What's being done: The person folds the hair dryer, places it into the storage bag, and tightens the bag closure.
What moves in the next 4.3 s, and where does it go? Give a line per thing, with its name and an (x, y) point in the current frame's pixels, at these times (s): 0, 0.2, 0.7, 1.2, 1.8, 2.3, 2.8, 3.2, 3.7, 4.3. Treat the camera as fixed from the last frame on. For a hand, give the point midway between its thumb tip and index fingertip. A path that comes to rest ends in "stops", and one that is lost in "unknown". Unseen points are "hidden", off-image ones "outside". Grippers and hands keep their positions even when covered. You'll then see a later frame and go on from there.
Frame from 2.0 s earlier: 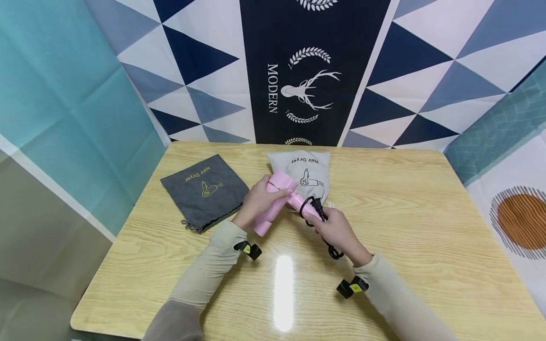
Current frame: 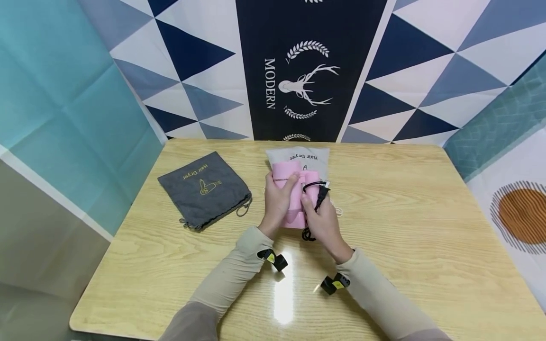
left hand: (296, 170) (293, 170) (292, 171) (294, 173) (294, 177) (288, 179) (273, 177) (253, 179) (239, 191) (233, 208)

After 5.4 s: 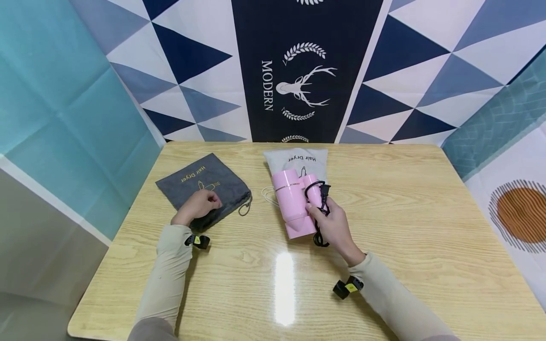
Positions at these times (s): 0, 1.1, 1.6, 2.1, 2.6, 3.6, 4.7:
pink folding hair dryer: (295, 202) (292, 203) (287, 207) (280, 215) (276, 221) stops
dark gray drawstring bag: (203, 191) (210, 193) (218, 195) (225, 196) (230, 199) (235, 201) (237, 198)
left hand: (229, 205) (237, 193) (246, 191) (255, 187) (263, 196) (280, 189) (285, 185)
right hand: (319, 205) (314, 204) (309, 208) (301, 215) (297, 221) (293, 218) (289, 215)

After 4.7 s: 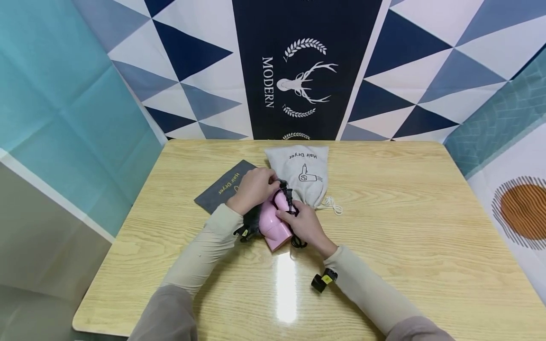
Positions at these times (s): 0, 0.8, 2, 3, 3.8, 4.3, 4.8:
pink folding hair dryer: (274, 218) (269, 224) (273, 219) (265, 219) (260, 219) hidden hidden
left hand: (286, 182) (295, 183) (275, 192) (280, 192) (284, 192) (286, 201) (282, 200)
right hand: (289, 212) (283, 209) (294, 217) (282, 208) (275, 204) (271, 199) (281, 219)

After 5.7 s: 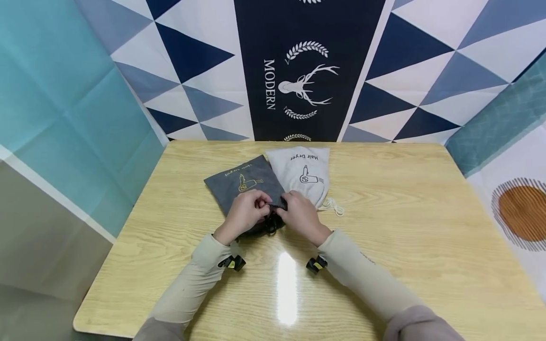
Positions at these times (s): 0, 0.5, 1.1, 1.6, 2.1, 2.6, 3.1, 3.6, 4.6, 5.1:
pink folding hair dryer: hidden (254, 216) (254, 216) (254, 216) (249, 221) (241, 183) hidden hidden (256, 191) (260, 211)
dark gray drawstring bag: (245, 190) (244, 191) (245, 191) (247, 192) (248, 193) (249, 184) (251, 190) (244, 168) (255, 190) (252, 195)
left hand: (279, 205) (261, 205) (246, 211) (237, 225) (234, 227) (218, 183) (222, 175) (212, 153) (222, 200) (224, 216)
right hand: (288, 204) (294, 197) (294, 190) (297, 202) (293, 212) (295, 177) (303, 166) (289, 146) (306, 185) (309, 207)

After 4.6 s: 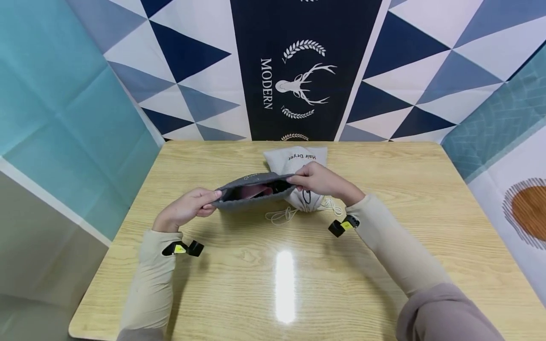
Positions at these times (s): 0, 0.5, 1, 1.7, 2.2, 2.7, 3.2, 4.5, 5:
pink folding hair dryer: (254, 191) (258, 210) (257, 217) (257, 220) (256, 217) (255, 206) hidden hidden hidden
left hand: (220, 200) (222, 216) (218, 228) (211, 211) (206, 207) (193, 204) (182, 208) (181, 190) (184, 183)
right hand: (304, 185) (308, 207) (308, 212) (318, 213) (321, 212) (331, 204) (347, 201) (344, 184) (339, 186)

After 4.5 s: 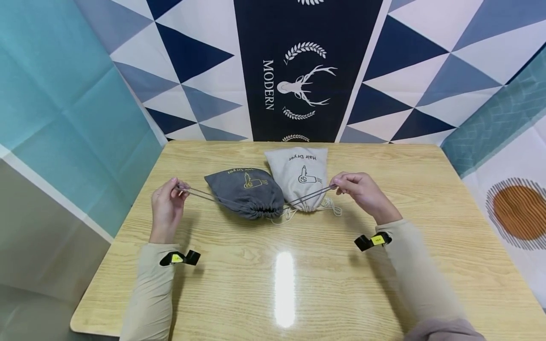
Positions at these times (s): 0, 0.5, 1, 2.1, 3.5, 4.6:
left hand: (183, 187) (186, 180) (187, 180) (174, 180) (178, 191) (172, 190)
right hand: (344, 184) (338, 185) (341, 186) (327, 195) (334, 203) (345, 207)

